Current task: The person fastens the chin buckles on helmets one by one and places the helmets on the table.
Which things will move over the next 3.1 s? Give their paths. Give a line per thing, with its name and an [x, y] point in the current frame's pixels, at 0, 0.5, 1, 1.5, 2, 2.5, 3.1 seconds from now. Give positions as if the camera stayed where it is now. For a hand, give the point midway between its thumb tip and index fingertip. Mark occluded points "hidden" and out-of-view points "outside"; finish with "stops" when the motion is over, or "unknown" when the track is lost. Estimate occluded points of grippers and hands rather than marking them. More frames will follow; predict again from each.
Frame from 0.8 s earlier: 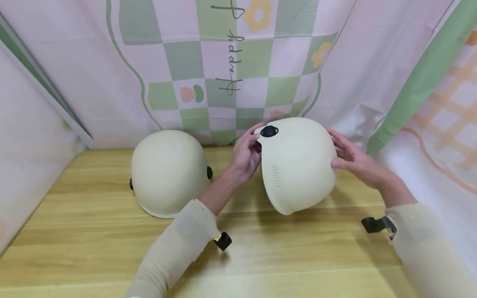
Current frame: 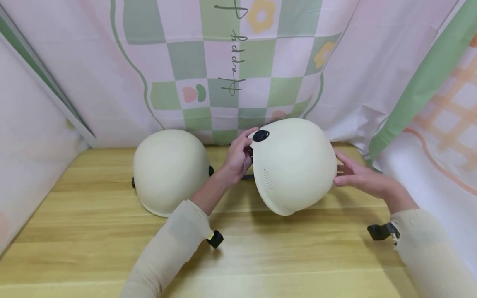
cream helmet: [294, 166] [293, 166] [290, 168] [286, 170] [283, 172] [281, 172] [278, 174]
left hand: [266, 134] [264, 137] [268, 143] [276, 148] [271, 152] [268, 154] [263, 159]
right hand: [339, 162] [339, 158] [336, 157] [332, 159] [327, 160] [324, 159] [319, 158]

